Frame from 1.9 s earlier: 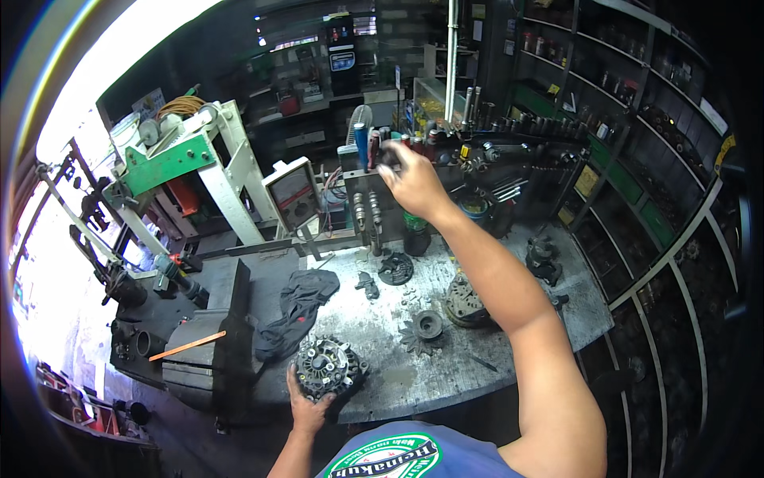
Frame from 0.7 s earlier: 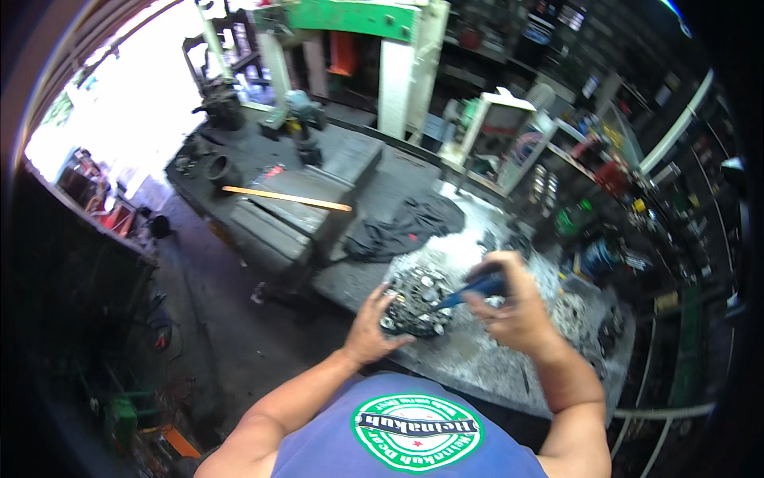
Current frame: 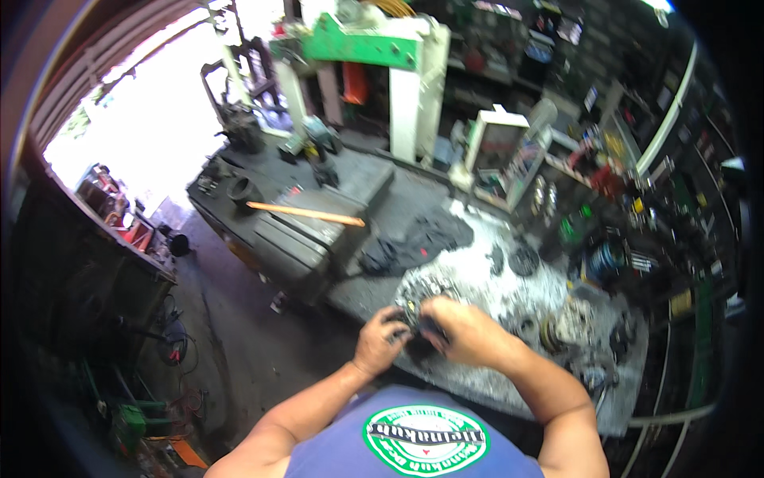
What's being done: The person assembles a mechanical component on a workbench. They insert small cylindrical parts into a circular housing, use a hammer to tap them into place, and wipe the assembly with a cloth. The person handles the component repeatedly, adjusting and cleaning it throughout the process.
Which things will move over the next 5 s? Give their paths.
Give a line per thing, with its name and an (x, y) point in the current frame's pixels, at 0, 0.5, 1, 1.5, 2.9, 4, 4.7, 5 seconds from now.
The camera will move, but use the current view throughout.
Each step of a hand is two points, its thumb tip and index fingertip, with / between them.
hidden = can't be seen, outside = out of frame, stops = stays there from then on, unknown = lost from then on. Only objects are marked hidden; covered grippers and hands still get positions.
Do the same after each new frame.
blue-handled screwdriver: (426, 325) (424, 323) (417, 320) (424, 316) (413, 325) (418, 317) (410, 322) (416, 323)
left hand: (409, 336)/(405, 328) (421, 327)/(423, 313) (424, 327)/(420, 302) (425, 326)/(425, 302) (424, 331)/(426, 301) (426, 332)/(426, 310) (418, 328)/(417, 313) (421, 336)/(431, 290)
right hand: (424, 339)/(420, 316) (420, 330)/(436, 307) (410, 331)/(429, 309) (422, 322)/(435, 300) (409, 339)/(420, 313) (424, 323)/(429, 308) (418, 333)/(424, 315) (417, 324)/(414, 309)

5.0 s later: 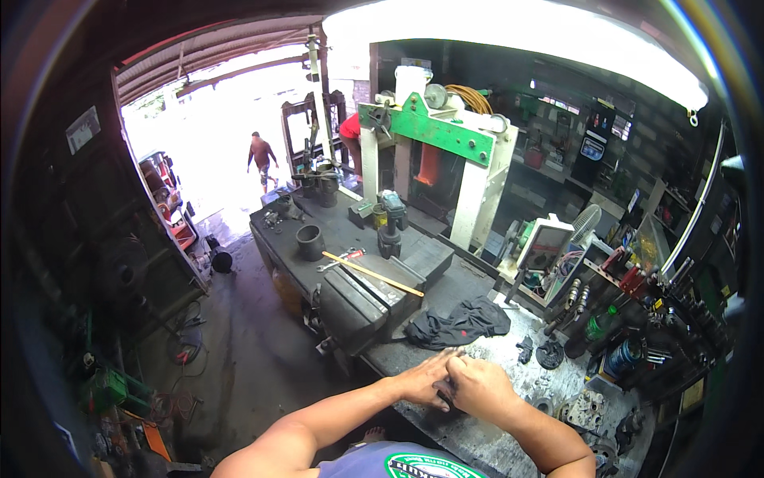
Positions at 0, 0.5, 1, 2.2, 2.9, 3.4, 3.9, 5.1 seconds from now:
blue-handled screwdriver: (453, 386) (460, 389) (463, 389) (470, 397) (526, 376) (523, 371) (514, 371) (506, 367)
left hand: (446, 404)/(465, 365) (455, 402)/(461, 358) (449, 406)/(464, 365) (451, 404)/(456, 364) (448, 408)/(456, 357) (446, 408)/(455, 357) (481, 396)/(489, 360) (497, 384)/(503, 376)
right hand: (451, 388)/(452, 375) (446, 398)/(433, 384) (451, 402)/(433, 388) (454, 389)/(455, 395) (527, 364)/(517, 374) (520, 357)/(512, 366) (497, 379)/(516, 358) (504, 376)/(520, 366)

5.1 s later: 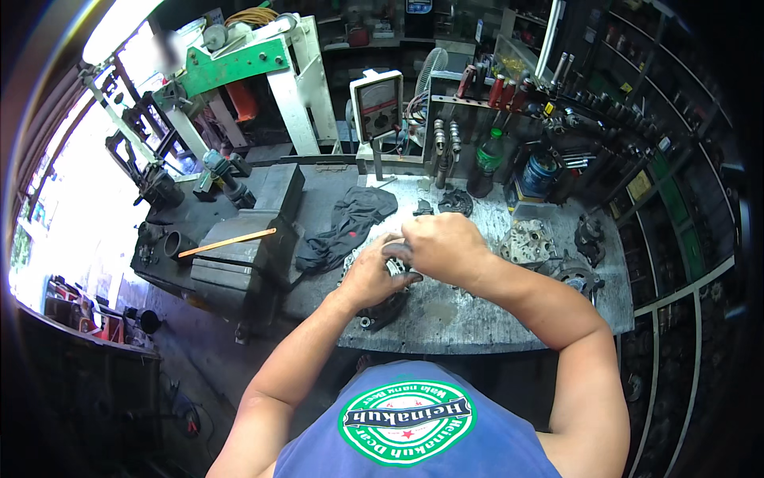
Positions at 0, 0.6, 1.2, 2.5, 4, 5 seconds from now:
blue-handled screwdriver: (400, 247) hidden hidden (417, 244) (416, 249) (418, 258)
round alternator housing assembly: (376, 290) (377, 282) (377, 280) (369, 284) (363, 277) (376, 280)
left hand: (407, 267)/(408, 255) (413, 262)/(408, 250) (408, 265)/(409, 251) (423, 263)/(416, 240) (418, 262)/(415, 251) (394, 299)/(379, 257)
right hand: (404, 258)/(415, 238) (396, 250)/(413, 240) (392, 262)/(407, 241) (410, 253)/(426, 234) (409, 252)/(430, 236) (406, 276)/(411, 271)

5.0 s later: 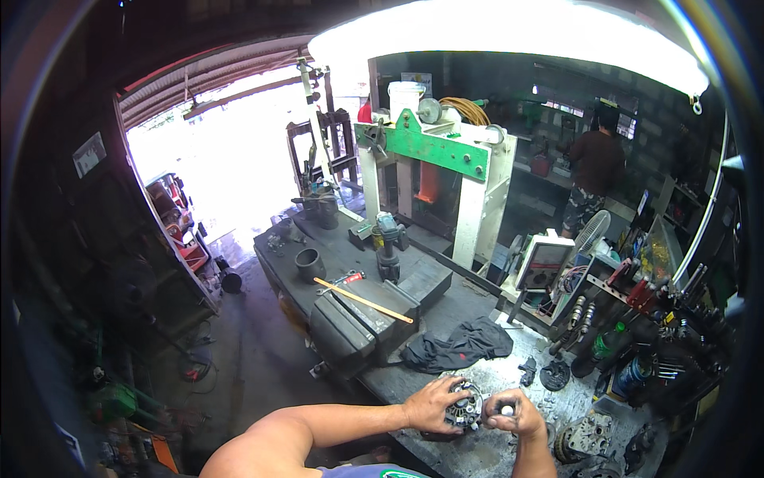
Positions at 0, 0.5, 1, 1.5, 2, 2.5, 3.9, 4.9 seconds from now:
blue-handled screwdriver: (504, 411) (503, 409) (507, 405) (499, 407) (502, 413) (502, 415) (500, 426) (525, 413)
right hand: (487, 420)/(491, 418) (487, 420)/(491, 416) (492, 417)/(494, 414) (484, 420)/(486, 416) (489, 422)/(487, 422) (484, 418)/(485, 418) (483, 421)/(482, 419) (520, 401)/(515, 402)

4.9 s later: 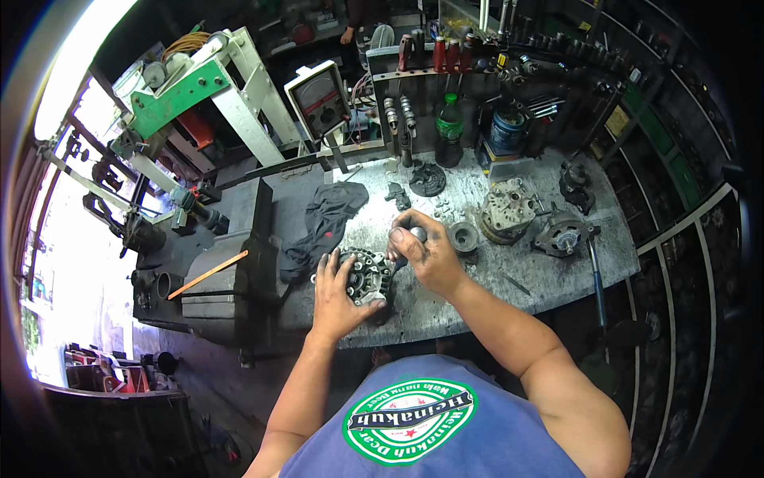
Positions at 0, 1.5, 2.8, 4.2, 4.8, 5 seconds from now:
blue-handled screwdriver: (409, 240) (387, 250) (393, 254) hidden hidden hidden
round alternator housing assembly: (366, 281) (356, 283) (351, 284) (369, 294) (366, 291) (362, 288)
left hand: (377, 305)/(352, 257) (398, 266)/(388, 244) (410, 268)/(403, 241) (378, 273)/(375, 263) (389, 269)/(381, 248) (388, 275)/(382, 256)
right hand: (391, 235)/(390, 238) (398, 266)/(390, 243) (390, 267)/(407, 238) (363, 276)/(372, 260) (378, 270)/(383, 244) (376, 273)/(383, 250)

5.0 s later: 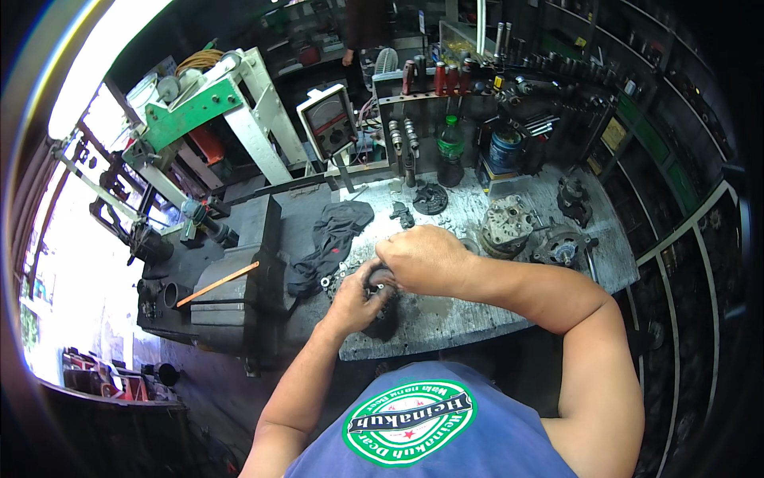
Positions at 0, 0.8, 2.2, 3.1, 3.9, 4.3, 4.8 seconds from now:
blue-handled screwdriver: hidden (401, 271) (395, 277) hidden (395, 285) (391, 285) (390, 295)
left hand: (392, 287)/(387, 268) (386, 296)/(358, 259) (374, 295)/(358, 266) (363, 299)/(349, 266) (371, 302)/(357, 268) (372, 306)/(368, 268) (373, 307)/(370, 270)
right hand: (382, 283)/(389, 261) (403, 281)/(405, 258) (385, 292)/(398, 270) (390, 290)/(385, 274) (380, 289)/(370, 285) (383, 302)/(367, 301) (379, 314)/(383, 310)

